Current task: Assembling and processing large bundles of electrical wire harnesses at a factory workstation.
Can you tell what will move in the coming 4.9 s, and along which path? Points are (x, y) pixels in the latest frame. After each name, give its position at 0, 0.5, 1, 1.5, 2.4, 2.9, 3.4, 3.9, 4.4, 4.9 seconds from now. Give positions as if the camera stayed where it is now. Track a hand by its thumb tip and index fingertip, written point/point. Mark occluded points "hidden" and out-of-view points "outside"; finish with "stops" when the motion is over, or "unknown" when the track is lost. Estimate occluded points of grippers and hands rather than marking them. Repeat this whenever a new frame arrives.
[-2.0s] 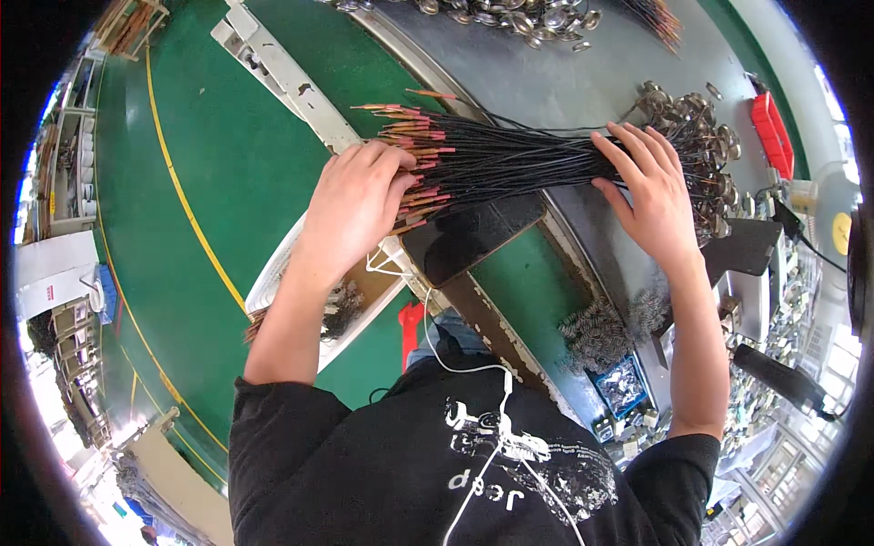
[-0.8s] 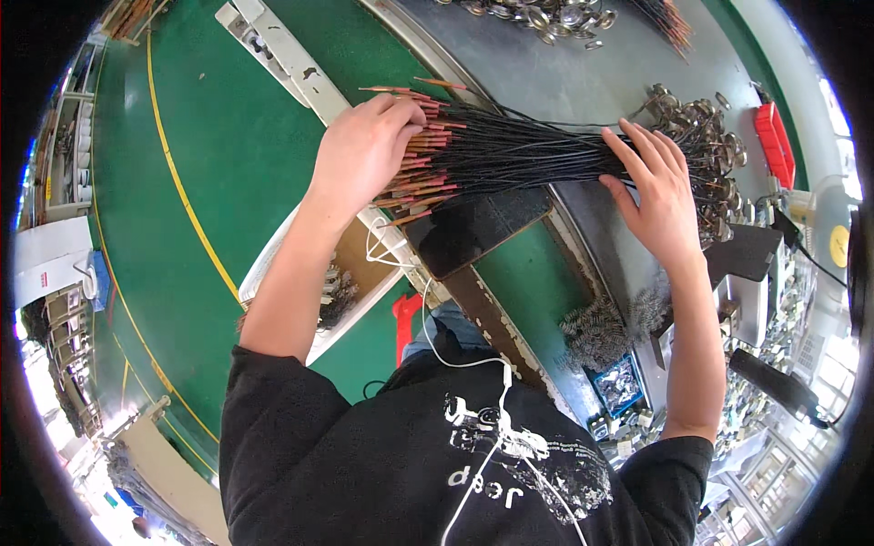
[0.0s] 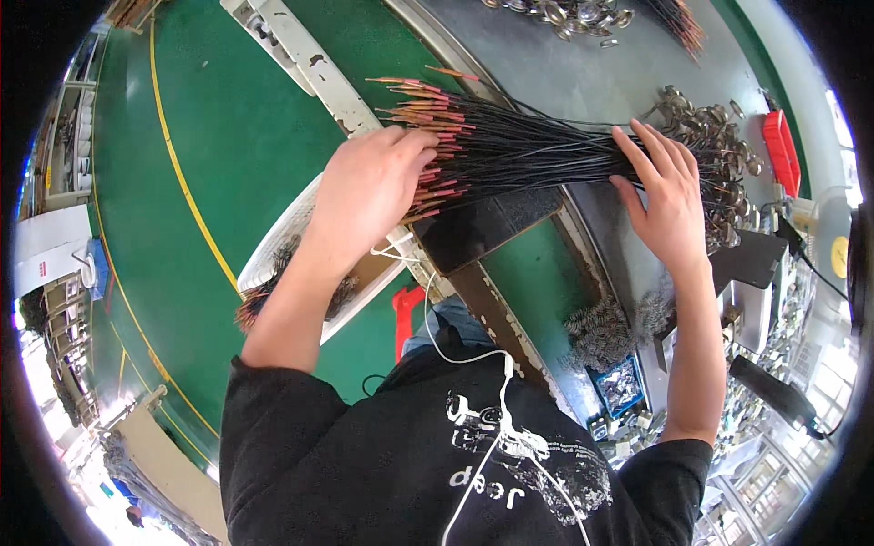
left hand: (425, 163)/(423, 155) (435, 134)/(440, 128) (440, 134)/(454, 129) (447, 131)/(455, 126) (472, 130)/(469, 123) (477, 119)/(478, 110) (473, 123)/(478, 113) (482, 121)/(485, 112) (515, 117)/(515, 109) (511, 116)/(513, 109)

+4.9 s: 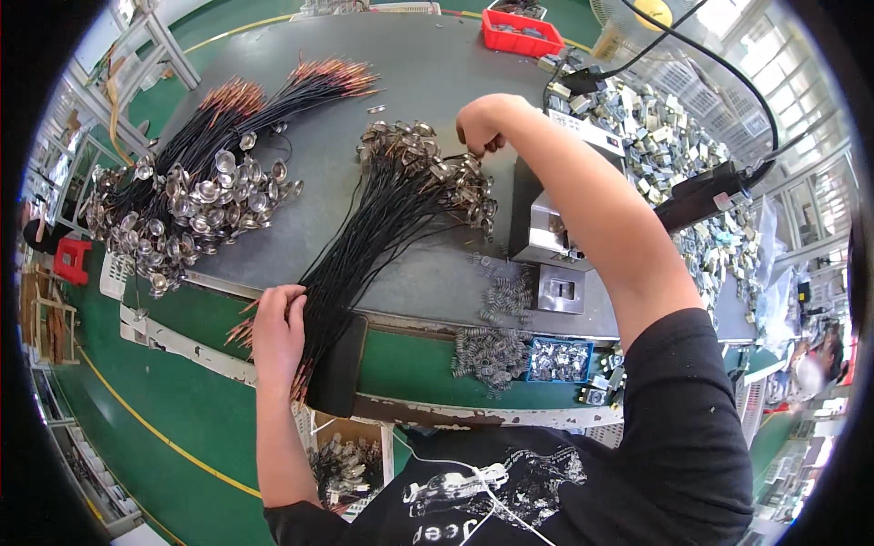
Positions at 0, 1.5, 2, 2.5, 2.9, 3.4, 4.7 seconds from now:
single black wire with copper tip and metal cap: hidden (376, 216) (387, 214) (388, 211) (396, 196) hidden (387, 329)
left hand: (297, 299)/(295, 292) (296, 299)/(290, 284) (308, 291)/(303, 286) (308, 287)/(311, 278) (349, 304)/(305, 255) (352, 306)/(309, 260) (261, 327)/(278, 308)
right hand: (485, 153)/(477, 148) (474, 127)/(479, 123) (468, 134)/(476, 131) (492, 144)/(465, 139) (488, 117)/(483, 115) (662, 45)/(661, 38) (574, 379)/(534, 323)

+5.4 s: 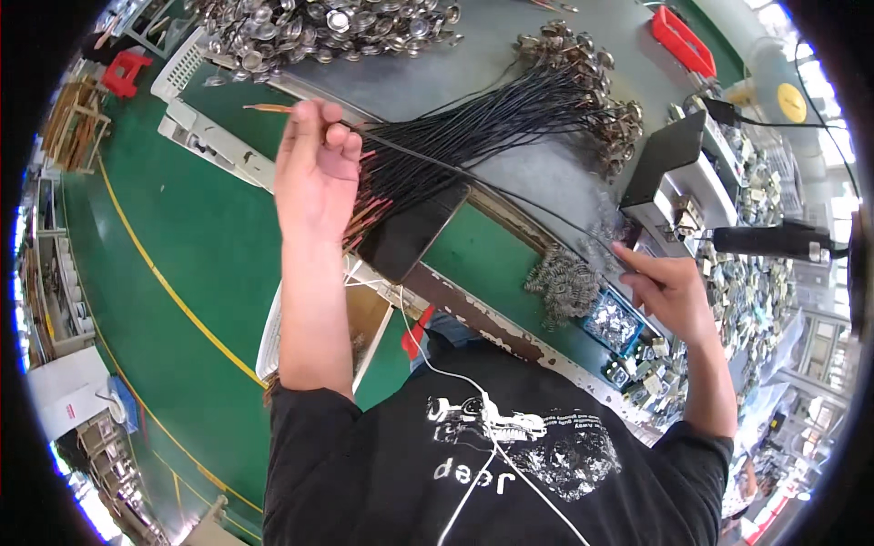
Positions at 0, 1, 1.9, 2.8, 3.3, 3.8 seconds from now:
single black wire with copper tip and metal cap: (485, 184) (520, 199) (463, 137) (506, 203) (471, 87) (504, 82)
left hand: (288, 110)/(307, 103) (441, 173)/(450, 155) (203, 128)/(223, 110) (471, 212)/(488, 190) (451, 103)/(459, 83) (488, 101)/(491, 90)
right hand: (631, 278)/(613, 246) (536, 226)/(542, 210) (663, 234)/(651, 209) (555, 221)/(579, 194) (614, 83)/(632, 65) (607, 76)/(609, 65)

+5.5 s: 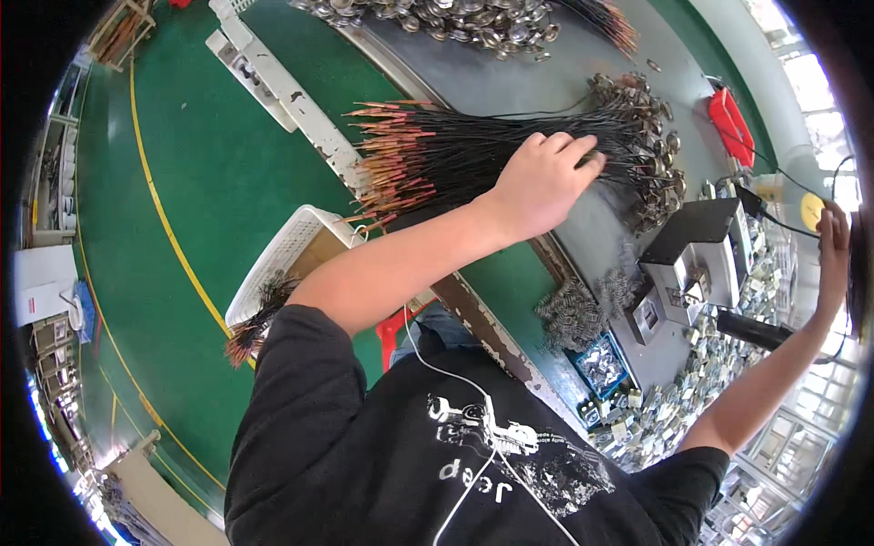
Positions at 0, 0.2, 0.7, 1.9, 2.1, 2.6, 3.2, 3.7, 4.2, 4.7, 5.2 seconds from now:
bundle of black wires with copper tips and metal caps: (508, 150) (508, 150) (508, 150) (514, 144) (515, 138) (710, 79) (686, 103) (657, 108) (680, 126) (703, 152) (643, 167)
single black wire with copper tip and metal cap: (772, 164) (691, 149) (560, 168) hidden hidden hidden hidden hidden hidden hidden hidden
left hand: (576, 182)/(590, 154) (631, 183)/(647, 131) (425, 67)/(474, 56) (348, 163)/(344, 162) (349, 157)/(347, 157) (402, 49)/(391, 7) (530, 85)/(530, 71) (573, 239)/(592, 219) (552, 210)/(545, 152) (502, 112)/(488, 52) (751, 124)/(734, 34)
right hand: (825, 213)/(825, 200) (803, 227)/(802, 209) (668, 309)/(661, 288) (537, 165)/(504, 118) (532, 159)/(525, 129) (703, 8)/(704, 15) (680, 84)/(681, 62) (663, 67)/(678, 76) (703, 79)/(708, 93) (722, 123)/(724, 118) (633, 246)/(631, 221)

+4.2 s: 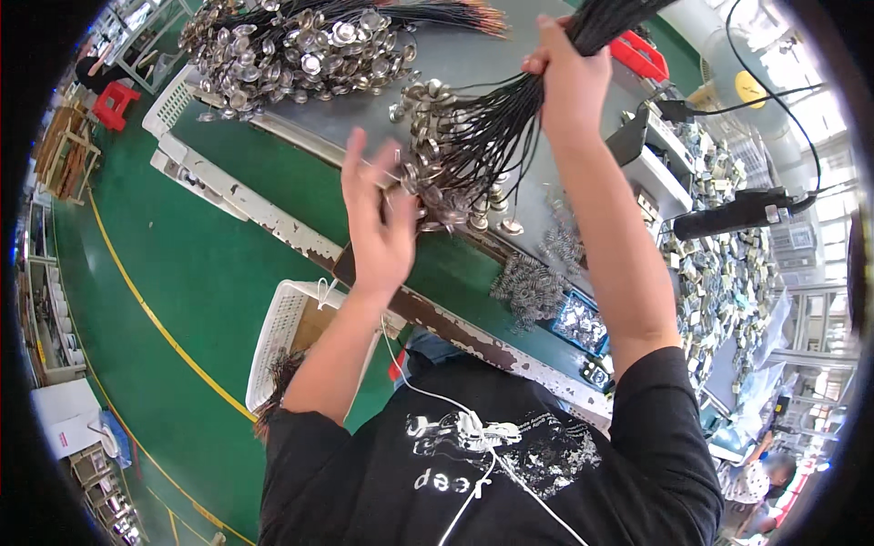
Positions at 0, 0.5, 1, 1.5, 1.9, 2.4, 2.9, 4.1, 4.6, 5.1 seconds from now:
bundle of black wires with copper tips and metal caps: (553, 71) (600, 62) (527, 105) (555, 123) (558, 124) (556, 122) (548, 124) (523, 133) (475, 143) (492, 144)
left hand: (439, 198)/(416, 154) (355, 140)/(333, 99) (474, 23)/outside outside outside outside (476, 8)/outside outside outside outside
right hand: (535, 17)/(550, 26) (547, 42)/(552, 37) (467, 189)/(458, 171) (494, 198)/(476, 182) (514, 175)/(449, 158) (512, 173)/(431, 150) (508, 177)/(425, 157) (494, 175)/(399, 151) (426, 181)/(370, 171) (451, 185)/(364, 173)

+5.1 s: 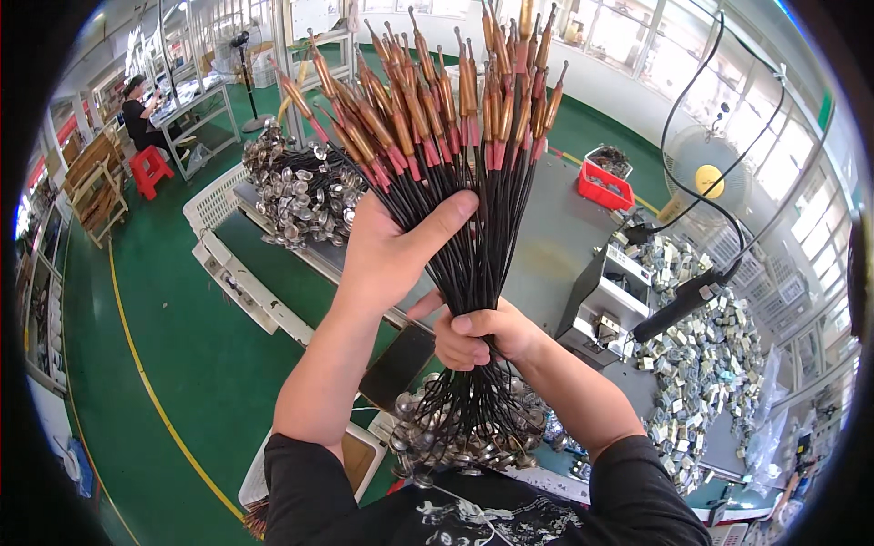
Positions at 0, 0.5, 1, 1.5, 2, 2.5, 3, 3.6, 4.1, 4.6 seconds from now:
bundle of black wires with copper tips and metal caps: (471, 300) (472, 299) (461, 302) (449, 279) (447, 284) (443, 290) (438, 301) (511, 241) (541, 241) (511, 247)
left hand: (464, 199)/(458, 174) (467, 202)/(460, 179) (483, 218)/(453, 165) (423, 187)/(427, 166) (398, 192)/(432, 155) (389, 208)/(424, 149) (377, 196)/(425, 151) (483, 216)/(468, 188) (377, 280)/(420, 269) (469, 324)/(459, 307)
right hand: (456, 320)/(405, 312) (459, 319)/(405, 311) (432, 326)/(396, 316) (419, 277)/(446, 254) (414, 289)/(451, 262) (410, 295)/(452, 262) (407, 308)/(446, 266) (478, 215)/(492, 230) (523, 182)/(530, 182) (501, 193)/(514, 201)

